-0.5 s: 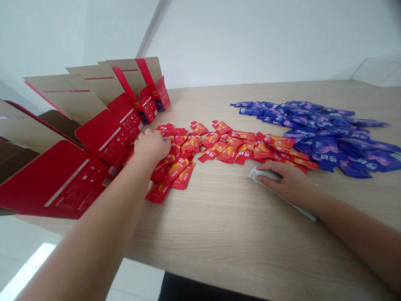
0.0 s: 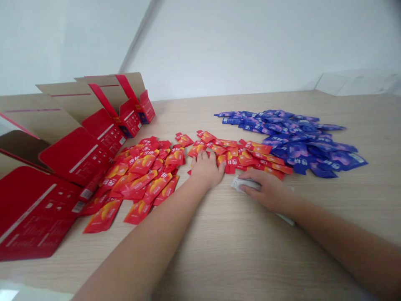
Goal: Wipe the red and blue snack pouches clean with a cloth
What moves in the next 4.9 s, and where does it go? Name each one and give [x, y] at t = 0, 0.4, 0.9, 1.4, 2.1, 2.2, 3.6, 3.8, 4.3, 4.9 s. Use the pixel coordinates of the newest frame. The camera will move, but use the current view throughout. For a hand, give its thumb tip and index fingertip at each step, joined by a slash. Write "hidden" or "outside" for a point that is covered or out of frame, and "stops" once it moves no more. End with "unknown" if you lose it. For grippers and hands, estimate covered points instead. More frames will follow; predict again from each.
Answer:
white cloth: [244, 184] [244, 186] [246, 186] [247, 185] [246, 185] [247, 183] [244, 210] [242, 210] [245, 192] [245, 214]
red snack pouch: [194, 170] [218, 152] [212, 176] [229, 190] [240, 206] [241, 205] [237, 193] [237, 193] [241, 207] [237, 197]
left hand: [224, 162]/[212, 154] [227, 162]/[221, 154] [222, 198]/[237, 199] [239, 207]/[227, 175] [242, 231]/[238, 172] [243, 231]/[238, 172] [241, 223]/[240, 175] [239, 222]/[241, 177] [239, 221]/[240, 176] [241, 224]/[241, 176]
right hand: [242, 187]/[238, 181] [242, 189]/[237, 181] [244, 189]/[238, 182] [247, 187]/[243, 179] [242, 188]/[237, 185] [242, 185]/[239, 182] [244, 215]/[238, 210] [242, 219]/[236, 216] [239, 195]/[232, 189] [249, 220]/[242, 226]

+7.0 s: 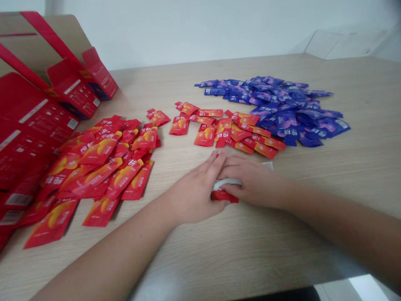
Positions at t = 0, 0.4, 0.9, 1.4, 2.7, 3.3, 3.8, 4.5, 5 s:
white cloth: [227, 183] [230, 168] [228, 163] [228, 162] [233, 154] stops
red snack pouch: [224, 194] [224, 186] [225, 174] [226, 173] [227, 184] [225, 182] [224, 186] stops
left hand: [224, 200]/[226, 151] [225, 201]/[224, 153] [226, 198]/[234, 185] [227, 198]/[233, 187] [224, 186]/[228, 191] [228, 195]/[233, 185] [233, 207]/[235, 181] [234, 194]/[232, 177] [239, 218]/[222, 164]
right hand: [223, 187]/[215, 184] [223, 171]/[217, 167] [225, 166]/[221, 163] [224, 165]/[222, 162] [231, 156]/[230, 153] [230, 158]/[228, 155] [231, 159]/[228, 154] [229, 161]/[227, 156] [230, 160]/[227, 152]

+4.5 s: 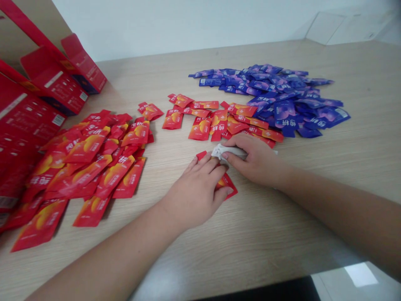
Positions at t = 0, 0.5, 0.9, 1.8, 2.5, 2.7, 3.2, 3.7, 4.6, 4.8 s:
white cloth: [226, 151] [228, 150] [228, 165] [228, 169] [218, 191] [218, 189] [222, 172] [226, 165] [220, 192] [220, 191]
red snack pouch: [224, 181] [222, 182] [219, 184] [221, 185] [219, 172] [219, 173] [221, 184] [220, 183] [218, 171] [218, 170]
left hand: [230, 189]/[228, 172] [236, 213]/[217, 158] [222, 204]/[217, 144] [225, 199]/[222, 150] [228, 201]/[225, 156] [227, 201]/[226, 155] [225, 198]/[222, 156] [227, 199]/[219, 152] stops
right hand: [225, 155]/[222, 149] [226, 154]/[222, 145] [229, 171]/[223, 159] [222, 174]/[214, 170] [226, 196]/[220, 199] [225, 189]/[216, 192] [224, 172]/[214, 171] [224, 165]/[212, 163] [230, 198]/[222, 202] [228, 196]/[221, 200]

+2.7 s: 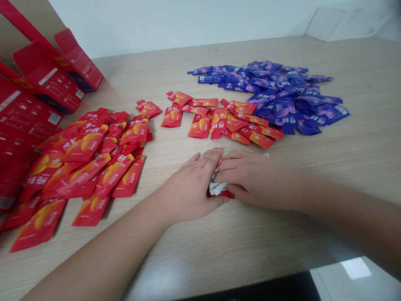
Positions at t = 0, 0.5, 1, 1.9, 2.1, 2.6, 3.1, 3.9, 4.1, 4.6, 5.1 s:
white cloth: [218, 186] [222, 170] [226, 163] [220, 190] [220, 189] [220, 172] [225, 164] [233, 142] [234, 139] [235, 138] [237, 137]
red snack pouch: [219, 171] [221, 182] [220, 181] [218, 169] [218, 168] [221, 184] [221, 180] [222, 168] [222, 169] [219, 162] [209, 158]
left hand: [227, 199]/[225, 153] [225, 196]/[222, 154] [227, 197]/[219, 150] [229, 195]/[217, 150] [228, 197]/[217, 151] [227, 197]/[219, 153] [227, 197]/[217, 151] [223, 195]/[233, 176] [238, 218]/[233, 177] [215, 187]/[221, 171] [207, 165]/[210, 163]
right hand: [225, 187]/[216, 190] [224, 170]/[214, 169] [224, 163]/[212, 161] [230, 196]/[222, 200] [228, 194]/[221, 198] [225, 173]/[215, 173] [225, 166]/[215, 163] [236, 143]/[228, 138] [237, 139]/[232, 137] [239, 138]/[234, 136] [239, 138]/[236, 135]

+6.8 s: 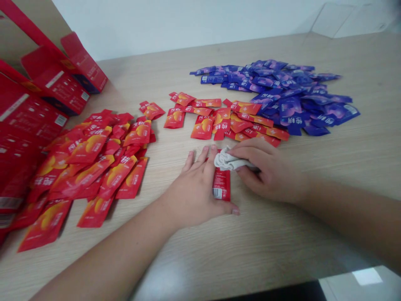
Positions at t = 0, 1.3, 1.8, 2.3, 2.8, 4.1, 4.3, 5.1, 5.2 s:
white cloth: [229, 160] [226, 161] [218, 180] [221, 158] [223, 165] [223, 180] [224, 162] [223, 181] [222, 182]
red snack pouch: [222, 181] [219, 176] [217, 170] [221, 171] [223, 179] [223, 171] [223, 177] [221, 166] [221, 167]
left hand: [238, 215]/[221, 148] [228, 198]/[213, 150] [231, 200]/[206, 149] [229, 193]/[207, 150] [227, 187]/[208, 149] [227, 189]/[211, 154] [228, 188]/[211, 154] [225, 185]/[212, 150] [225, 187]/[215, 151]
right hand: [238, 167]/[226, 158] [227, 165]/[216, 158] [217, 184]/[210, 183] [221, 160]/[215, 157] [225, 169]/[215, 163] [228, 182]/[219, 182] [226, 166]/[216, 163] [228, 184]/[215, 178] [226, 187]/[214, 184]

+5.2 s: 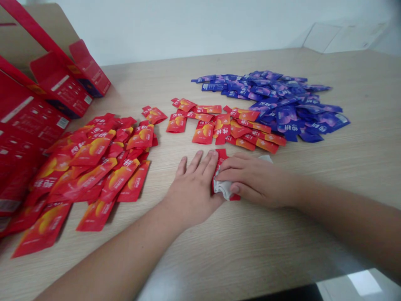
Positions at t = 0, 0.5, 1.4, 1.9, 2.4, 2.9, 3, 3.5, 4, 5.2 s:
white cloth: [224, 186] [228, 164] [224, 173] [228, 167] [230, 158] [237, 145] [237, 147] stops
red snack pouch: [222, 171] [225, 179] [225, 181] [225, 179] [226, 176] [223, 169] [224, 171] [94, 133] [115, 160] [115, 160]
left hand: [226, 190]/[216, 155] [229, 193]/[217, 158] [232, 200]/[218, 161] [232, 196]/[217, 164] [229, 196]/[218, 155] [209, 183]/[218, 175] [207, 180]/[214, 176] [103, 130]/[96, 137] [190, 152]/[182, 132] [235, 129]/[228, 121]
right hand: [228, 190]/[216, 188] [228, 168]/[220, 162] [225, 177]/[217, 174] [231, 174]/[221, 168] [229, 163]/[221, 157] [236, 146]/[233, 141] [236, 146]/[233, 140] [235, 147]/[232, 142] [234, 146]/[231, 142] [237, 150]/[231, 140]

